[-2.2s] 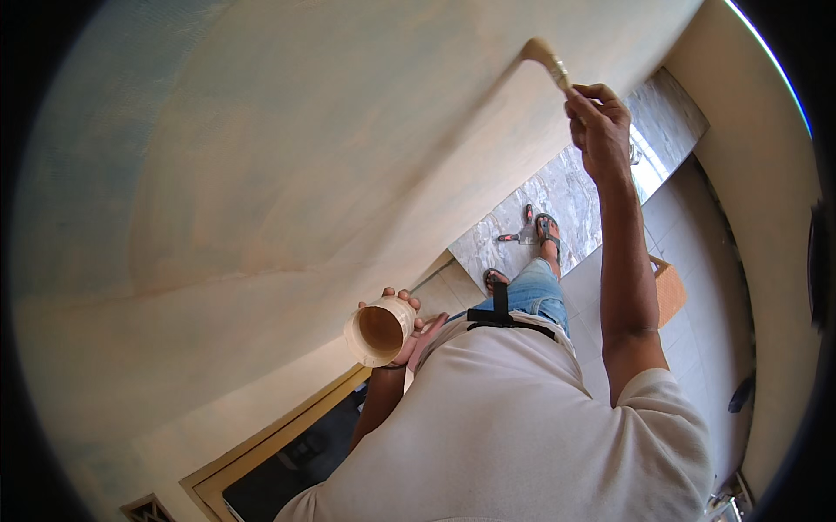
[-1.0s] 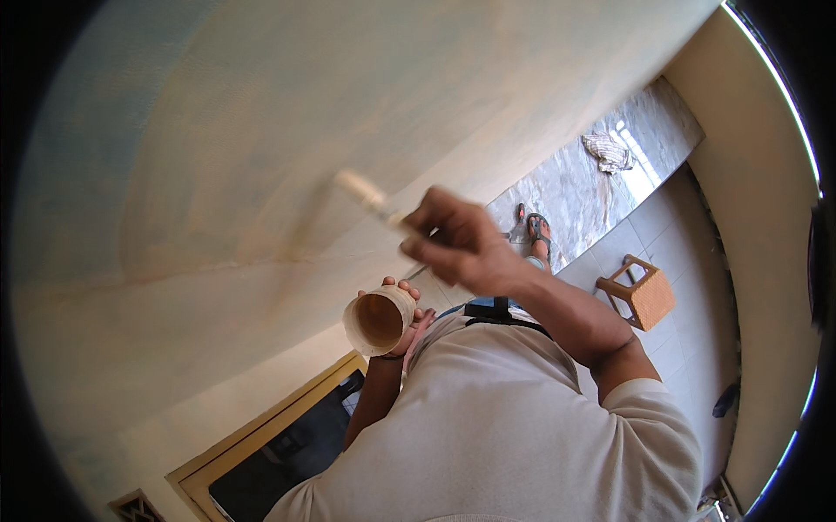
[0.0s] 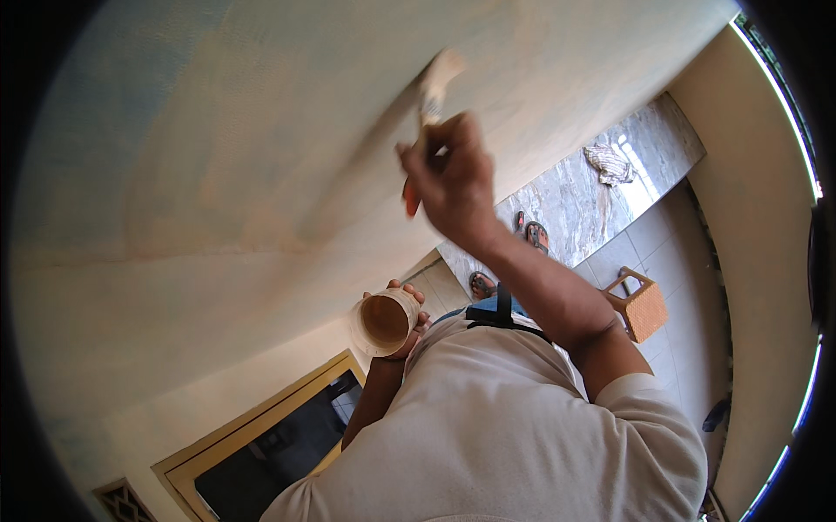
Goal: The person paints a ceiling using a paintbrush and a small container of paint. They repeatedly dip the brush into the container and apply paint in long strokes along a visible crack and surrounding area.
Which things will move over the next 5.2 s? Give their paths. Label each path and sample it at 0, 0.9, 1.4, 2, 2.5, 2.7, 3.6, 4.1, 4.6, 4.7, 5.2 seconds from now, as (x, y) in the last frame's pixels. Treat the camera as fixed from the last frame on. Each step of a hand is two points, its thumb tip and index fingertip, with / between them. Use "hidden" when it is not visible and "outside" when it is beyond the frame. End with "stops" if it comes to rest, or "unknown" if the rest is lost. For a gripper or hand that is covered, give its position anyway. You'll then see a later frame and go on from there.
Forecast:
paintbrush with orange-tipped handle: (430, 107) (462, 160) (552, 54) (557, 55) (516, 97) (481, 69) (504, 128) (465, 158) (466, 169) (533, 134) (510, 146)
right hand: (411, 151)/(434, 147) (478, 200)/(473, 183) (542, 83)/(515, 88) (548, 80)/(517, 85) (524, 124)/(493, 140) (481, 96)/(453, 114) (508, 145)/(485, 168) (482, 174)/(470, 199) (485, 179)/(476, 204) (530, 148)/(514, 167) (516, 161)/(502, 183)

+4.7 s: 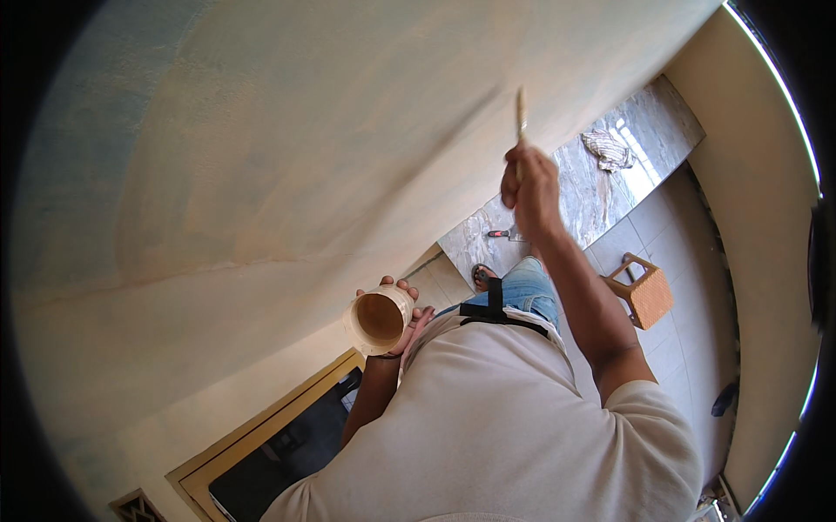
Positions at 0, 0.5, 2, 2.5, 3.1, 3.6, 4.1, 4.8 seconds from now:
paintbrush with orange-tipped handle: (521, 125) (497, 139) (460, 138) (456, 127) (582, 5) (562, 134) outside (556, 83)
right hand: (519, 140)/(503, 161) (504, 154)/(491, 178) (485, 145)/(477, 182) (476, 136)/(474, 172) (576, 31)/(569, 50) (563, 134)/(575, 145) outside/(614, 4) (550, 106)/(538, 124)

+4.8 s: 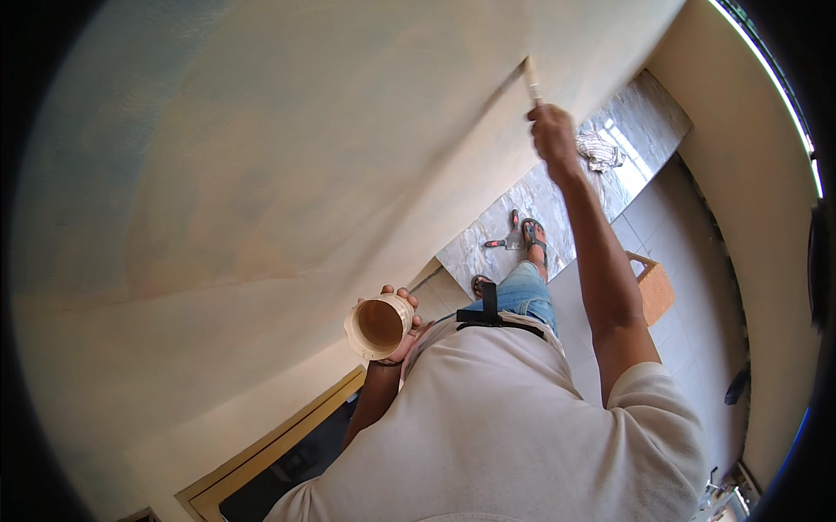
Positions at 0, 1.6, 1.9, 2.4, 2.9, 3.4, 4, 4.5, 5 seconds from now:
paintbrush with orange-tipped handle: (534, 89) (484, 52) (566, 32) (560, 47) (440, 157) (389, 249) (377, 227) (351, 257) (417, 211)
small beige paint container: (379, 328) (385, 324) (383, 321) (388, 321) (387, 326) (396, 325) stops
left hand: (365, 305)/(388, 288) (366, 303)/(393, 290) (363, 299)/(388, 287) (368, 305)/(392, 287) (366, 308)/(389, 292) (370, 313)/(392, 295) (378, 326)/(393, 302) (372, 319)/(386, 297) (374, 318)/(391, 298)
right hand: (530, 111)/(520, 130) (483, 72)/(475, 96) (569, 52)/(543, 70) (554, 64)/(532, 77) (467, 163)/(466, 187) (405, 264)/(415, 275) (388, 229)/(398, 233) (372, 252)/(382, 255) (432, 219)/(436, 230)

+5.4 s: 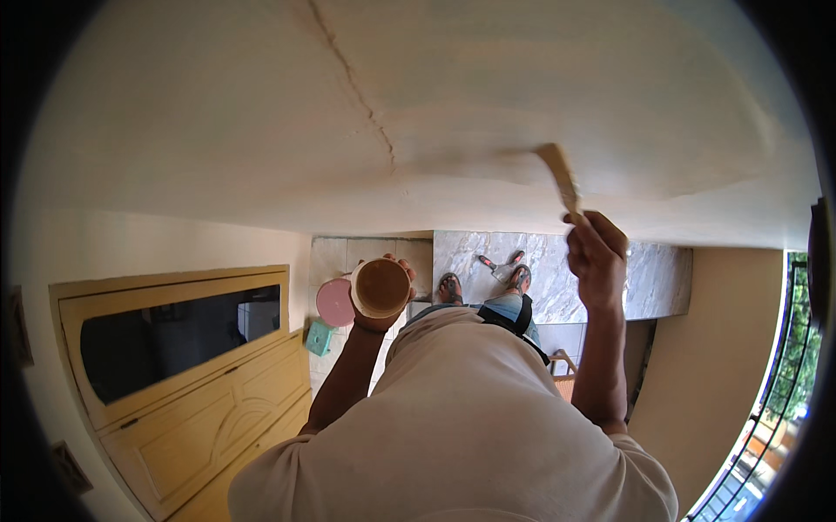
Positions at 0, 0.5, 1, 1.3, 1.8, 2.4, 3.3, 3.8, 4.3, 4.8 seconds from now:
paintbrush with orange-tipped handle: (571, 197) (503, 164) (470, 155) (694, 232) (601, 182) (493, 223) (583, 271) (539, 268) (456, 253) (454, 247)
small beige paint container: (380, 288) (381, 286) (382, 279) (391, 280) (393, 274) (392, 268) (420, 260) (439, 256) (440, 258) (435, 253)
left hand: (359, 264)/(389, 256) (357, 260)/(389, 251) (363, 246)/(395, 242) (372, 258)/(404, 251) (376, 247)/(409, 247) (383, 246)/(411, 242) (398, 235)/(429, 234) (398, 224)/(438, 224) (393, 221)/(423, 218) (392, 220)/(420, 216)
right hand: (581, 216)/(565, 220) (521, 186)/(510, 194) (491, 176)/(480, 186) (691, 246)/(680, 239) (609, 207)/(596, 203) (505, 250)/(505, 243) (599, 278)/(585, 256) (582, 283)/(580, 259) (465, 263)/(476, 243) (448, 255)/(452, 237)

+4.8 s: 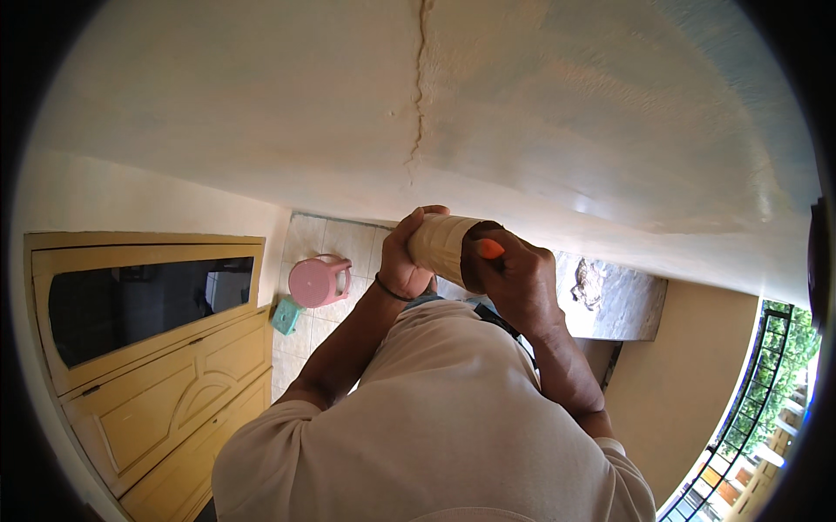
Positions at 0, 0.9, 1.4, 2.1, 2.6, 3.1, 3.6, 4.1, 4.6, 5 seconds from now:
paintbrush with orange-tipped handle: (481, 247) (516, 252) (513, 255) (494, 265) (523, 259) (520, 243) (543, 241) (754, 119) hidden hidden
small beige paint container: (451, 249) (453, 249) (454, 251) (454, 254) (457, 249) (461, 247) (460, 246) (447, 248) (422, 240) (416, 241)
left hand: (413, 209)/(442, 210) (409, 213)/(441, 213) (410, 216)/(443, 217) (411, 216)/(443, 215) (415, 212)/(450, 214) (421, 207)/(457, 210) (420, 210)/(458, 213) (404, 219)/(442, 218) (379, 220)/(417, 214) (371, 220)/(409, 213)
right hand: (474, 254)/(480, 237) (558, 250)/(552, 243) (546, 256)/(543, 248) (500, 274)/(516, 261) (576, 248)/(559, 246) (579, 237)/(556, 246) (586, 234)/(555, 238) (779, 209)/(791, 182) unknown

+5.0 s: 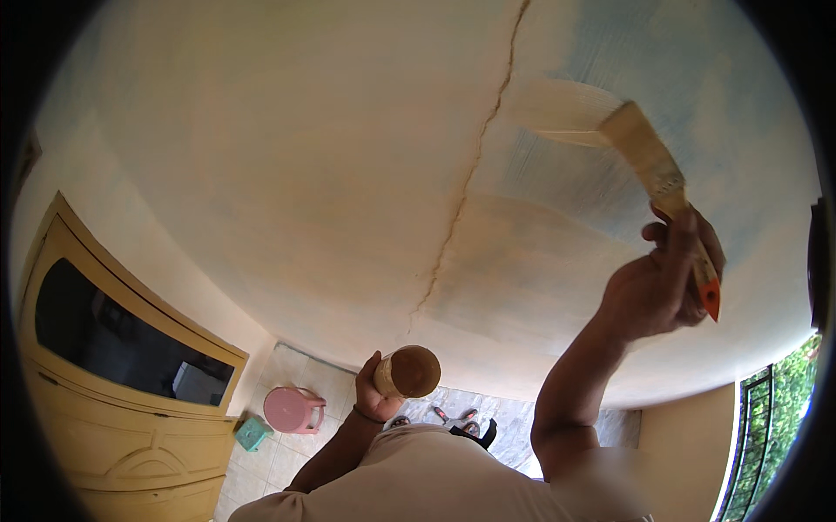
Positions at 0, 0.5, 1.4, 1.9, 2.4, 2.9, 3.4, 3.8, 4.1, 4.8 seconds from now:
paintbrush with orange-tipped handle: (666, 187) (683, 166) (668, 161) (653, 212) (571, 218) (528, 227) hidden (507, 238) hidden hidden
right hand: (692, 220)/(695, 211) (708, 194)/(707, 187) (698, 193)/(703, 188) (679, 240)/(684, 230) (589, 240)/(604, 234) (533, 237)/(540, 227) unknown

